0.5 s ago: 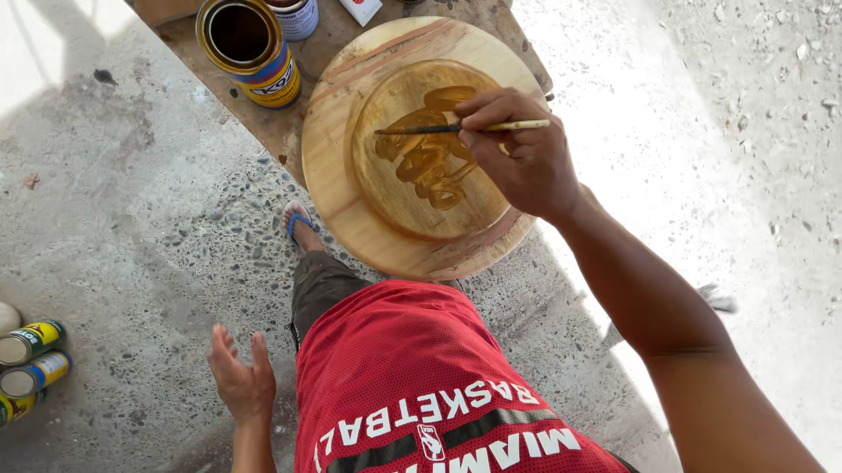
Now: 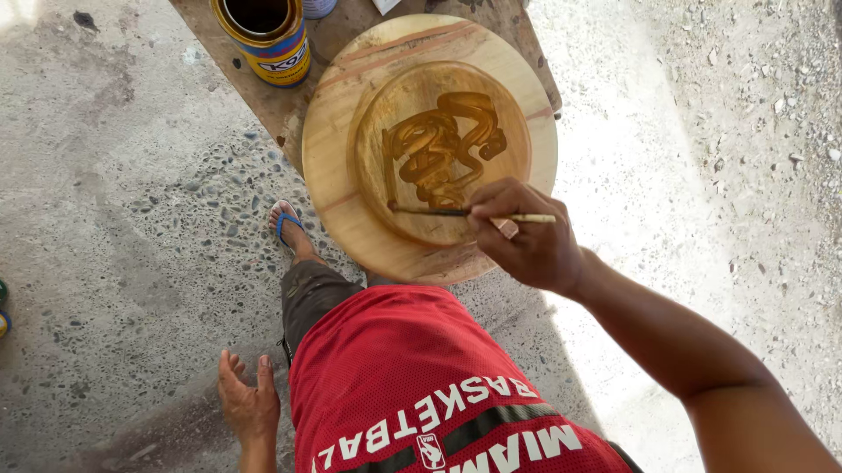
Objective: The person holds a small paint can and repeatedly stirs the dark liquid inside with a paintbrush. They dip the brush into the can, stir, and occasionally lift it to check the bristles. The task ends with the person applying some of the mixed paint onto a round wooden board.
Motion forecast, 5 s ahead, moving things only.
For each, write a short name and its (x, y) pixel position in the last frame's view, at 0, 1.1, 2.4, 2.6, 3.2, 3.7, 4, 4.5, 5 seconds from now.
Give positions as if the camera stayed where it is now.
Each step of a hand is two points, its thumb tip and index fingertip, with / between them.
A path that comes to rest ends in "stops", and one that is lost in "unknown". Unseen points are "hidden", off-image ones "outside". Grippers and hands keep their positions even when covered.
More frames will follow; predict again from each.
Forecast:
thin paintbrush with a pale handle: (472, 213) (451, 118) (471, 150) (469, 165) (459, 146) (496, 164) (508, 188) (516, 125) (554, 83)
left hand: (267, 344)/(216, 339) (322, 356)/(273, 362) (406, 364)/(391, 363) (406, 362)/(392, 361) (407, 362)/(396, 355) (415, 362)/(410, 359) (407, 367)/(404, 365) (411, 359)/(407, 360) (407, 360)/(404, 359)
right hand: (470, 196)/(476, 194) (462, 125)/(469, 127) (475, 151)/(481, 149) (467, 156)/(473, 152) (463, 157)/(472, 151) (486, 148)/(494, 143) (498, 161)/(509, 159) (511, 121)/(520, 114) (552, 91)/(559, 83)

